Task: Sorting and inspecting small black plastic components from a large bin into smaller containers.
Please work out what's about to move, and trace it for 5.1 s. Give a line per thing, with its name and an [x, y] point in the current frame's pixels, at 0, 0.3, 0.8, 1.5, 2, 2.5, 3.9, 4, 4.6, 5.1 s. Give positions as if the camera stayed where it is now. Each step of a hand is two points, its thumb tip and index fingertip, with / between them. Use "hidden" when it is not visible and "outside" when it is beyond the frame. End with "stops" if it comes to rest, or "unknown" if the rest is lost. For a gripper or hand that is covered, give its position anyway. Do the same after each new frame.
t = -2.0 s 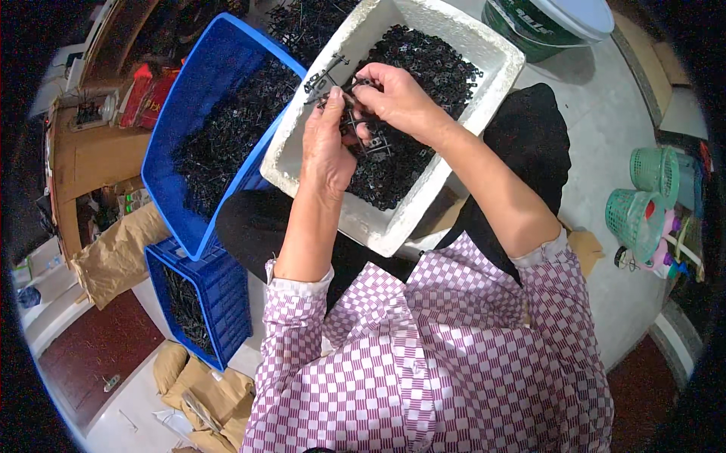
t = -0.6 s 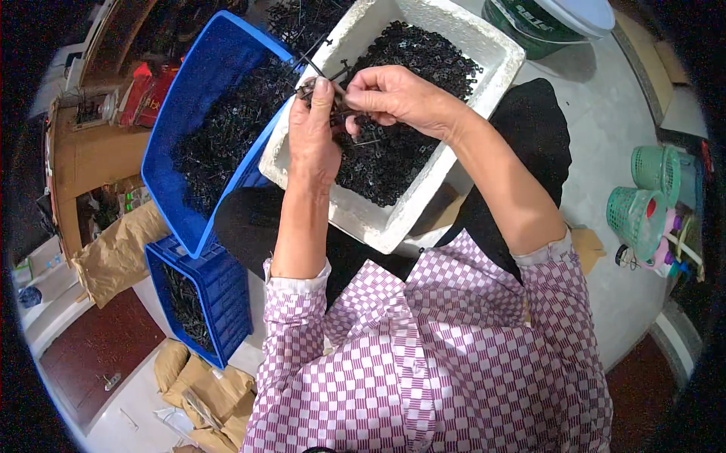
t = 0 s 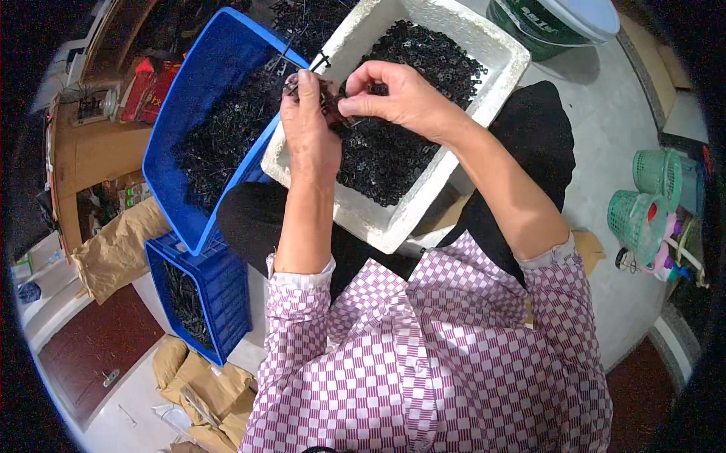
small bunch of black plastic sprues: [318, 88] [317, 88] [334, 92] [303, 83] [306, 95] [311, 96] [351, 49] [324, 70] [323, 99] [343, 82]
left hand: [301, 71]/[316, 82] [302, 72]/[318, 82] [321, 68]/[338, 81] [302, 67]/[321, 79] [293, 78]/[314, 89] [278, 82]/[301, 87] [351, 79]/[357, 74] [300, 79]/[310, 72] [293, 92]/[297, 91] [319, 78]/[334, 81]
right hand: [348, 98]/[350, 98] [344, 97]/[348, 99] [397, 38]/[394, 50] [357, 78]/[360, 84] [401, 34]/[396, 41] [352, 93]/[350, 97] [402, 37]/[400, 33] [372, 68]/[372, 63] [349, 76]/[349, 87] [368, 62]/[364, 70]

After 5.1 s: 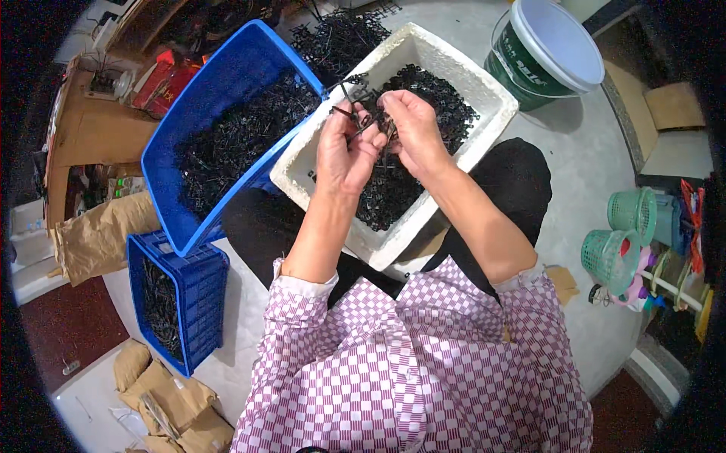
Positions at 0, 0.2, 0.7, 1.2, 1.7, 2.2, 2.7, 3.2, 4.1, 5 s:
small bunch of black plastic sprues: [362, 111] [360, 107] [369, 122] [386, 130] [394, 147] [390, 162] [358, 121] [373, 124] [367, 113] [387, 132]
left hand: [343, 104]/[355, 108] [338, 102]/[348, 106] [360, 124]/[366, 129] [381, 125]/[385, 132] [389, 137]/[394, 141] [400, 145]/[401, 152] [348, 112]/[354, 119] [368, 116]/[372, 125] [366, 114]/[370, 123] [386, 130]/[387, 139]
right hand: [386, 98]/[381, 104] [395, 87]/[389, 91] [425, 64]/[372, 82] [396, 79]/[396, 84] [396, 85]/[392, 94] [457, 44]/[446, 50] [382, 83]/[374, 93] [404, 64]/[399, 69] [369, 93]/[366, 92] [399, 68]/[394, 76]

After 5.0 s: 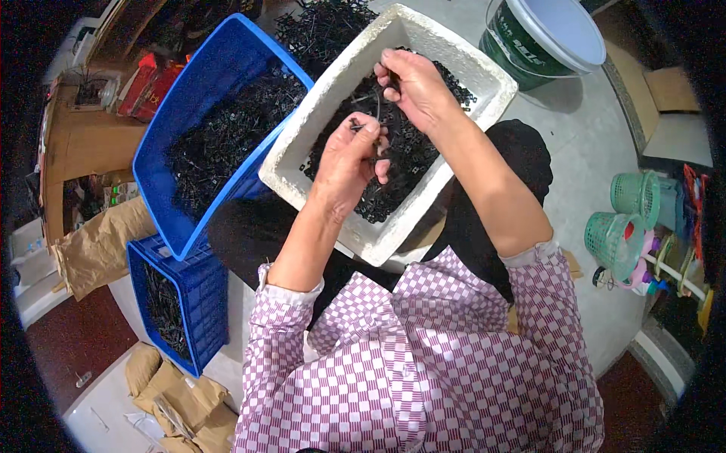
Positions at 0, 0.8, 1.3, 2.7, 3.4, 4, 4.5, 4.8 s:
small bunch of black plastic sprues: [375, 122] [332, 107] [351, 98] [325, 99] [351, 101] [314, 12] hidden hidden
left hand: [374, 121]/[375, 130] [321, 99]/[330, 104] [351, 100]/[353, 103] [325, 92]/[331, 95] [343, 102]/[344, 105] [303, 4]/[299, 7] [382, 32]/[373, 17] [379, 35]/[375, 27]
right hand: [384, 52]/[379, 62] [345, 110]/[341, 109] [352, 109]/[353, 107] [369, 95]/[367, 94] [369, 132]/[366, 135] [376, 188]/[372, 179] [385, 200]/[373, 183] [386, 196]/[376, 182]

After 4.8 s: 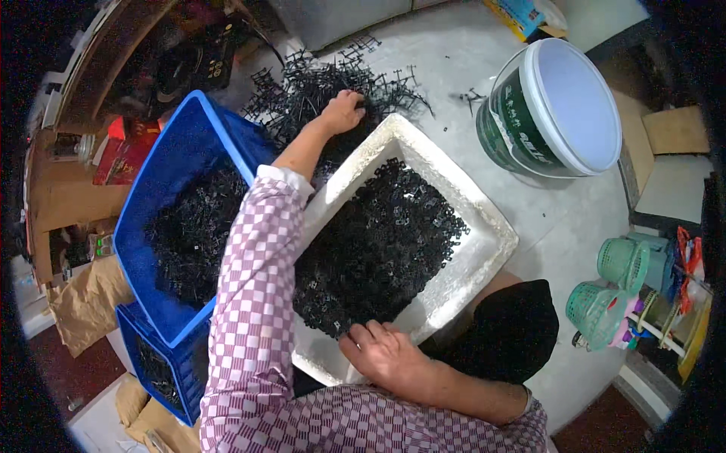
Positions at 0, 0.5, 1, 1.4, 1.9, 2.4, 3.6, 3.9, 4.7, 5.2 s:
large tangled clump of black plastic sprues: hidden hidden hidden [179, 263] [180, 257] [180, 257] [82, 280] [58, 285] [347, 340] [323, 405]
left hand: [366, 113]/[363, 99] [204, 162]/[210, 143] [192, 284]/[191, 283] [198, 244]/[167, 249] [188, 247]/[171, 252] [175, 259]/[170, 256] [69, 299]/[73, 288] [33, 304]/[34, 284] [377, 315]/[392, 296] [375, 325]/[381, 313]
right hand: [363, 355]/[353, 342] [367, 326]/[357, 322] [358, 294]/[351, 288] [369, 288]/[361, 283] [374, 288]/[365, 281] [371, 295]/[363, 287] [359, 303]/[357, 298] [371, 298]/[368, 291] [416, 234]/[416, 217] [433, 215]/[433, 206]

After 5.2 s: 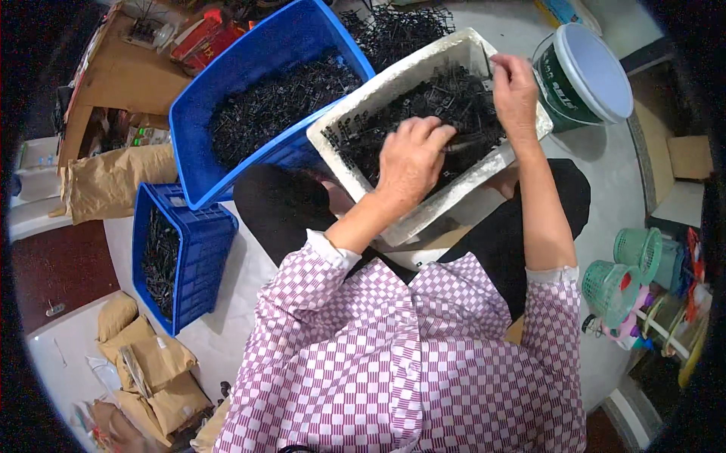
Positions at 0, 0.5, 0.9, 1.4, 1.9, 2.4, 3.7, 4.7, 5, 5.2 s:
large tangled clump of black plastic sprues: [420, 122] [434, 135] [434, 132] [435, 132] [448, 129] stops
small bunch of black plastic sprues with clips: hidden hidden hidden [349, 140] [335, 117] [417, 111] [380, 100] [399, 101] [423, 115] [430, 118]
left hand: [440, 158]/[449, 138] [404, 140]/[406, 132] [371, 133]/[372, 126] [378, 143]/[370, 121] [350, 90]/[379, 83] [410, 90]/[422, 88] [380, 80]/[389, 85] [403, 94]/[407, 100] [423, 107]/[427, 114] [429, 111]/[433, 120]
right hand: [491, 76]/[491, 71] [483, 106]/[485, 99] [447, 154]/[437, 133] [453, 148]/[440, 123] [454, 151]/[444, 125] [449, 85]/[436, 88] [471, 91]/[446, 95] [477, 71]/[458, 79] [462, 71]/[432, 83] [449, 72]/[440, 84]

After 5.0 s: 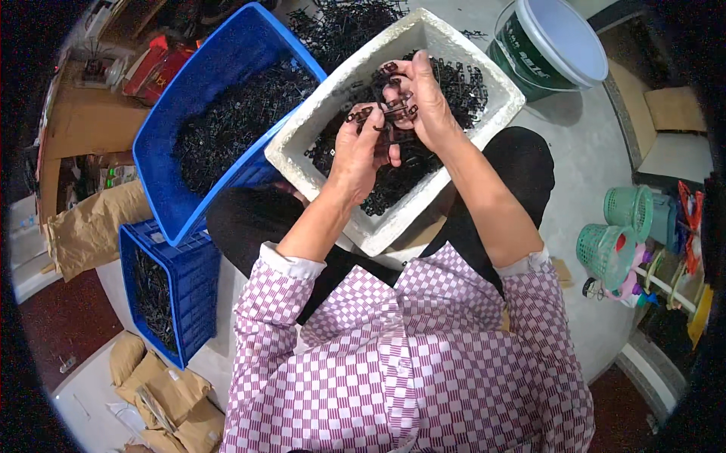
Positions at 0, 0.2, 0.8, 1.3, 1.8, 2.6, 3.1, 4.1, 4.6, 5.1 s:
small bunch of black plastic sprues with clips: [381, 113] [389, 115] [371, 117] [383, 117] [367, 111] [386, 122] [382, 119] [364, 99] [348, 105] [370, 98]
left hand: [379, 105]/[386, 111] [386, 108]/[393, 116] [374, 108]/[381, 118] [382, 111]/[385, 119] [368, 105]/[373, 117] [391, 119]/[392, 128] [385, 110]/[388, 120] [368, 93]/[371, 99] [335, 88]/[348, 91] [367, 90]/[379, 95]
right hand: [417, 57]/[387, 76] [403, 61]/[396, 75] [440, 61]/[436, 69] [396, 90]/[399, 94] [398, 91]/[398, 97] [402, 82]/[403, 92] [432, 69]/[424, 75] [388, 92]/[387, 106] [369, 114]/[371, 118] [405, 94]/[402, 94]

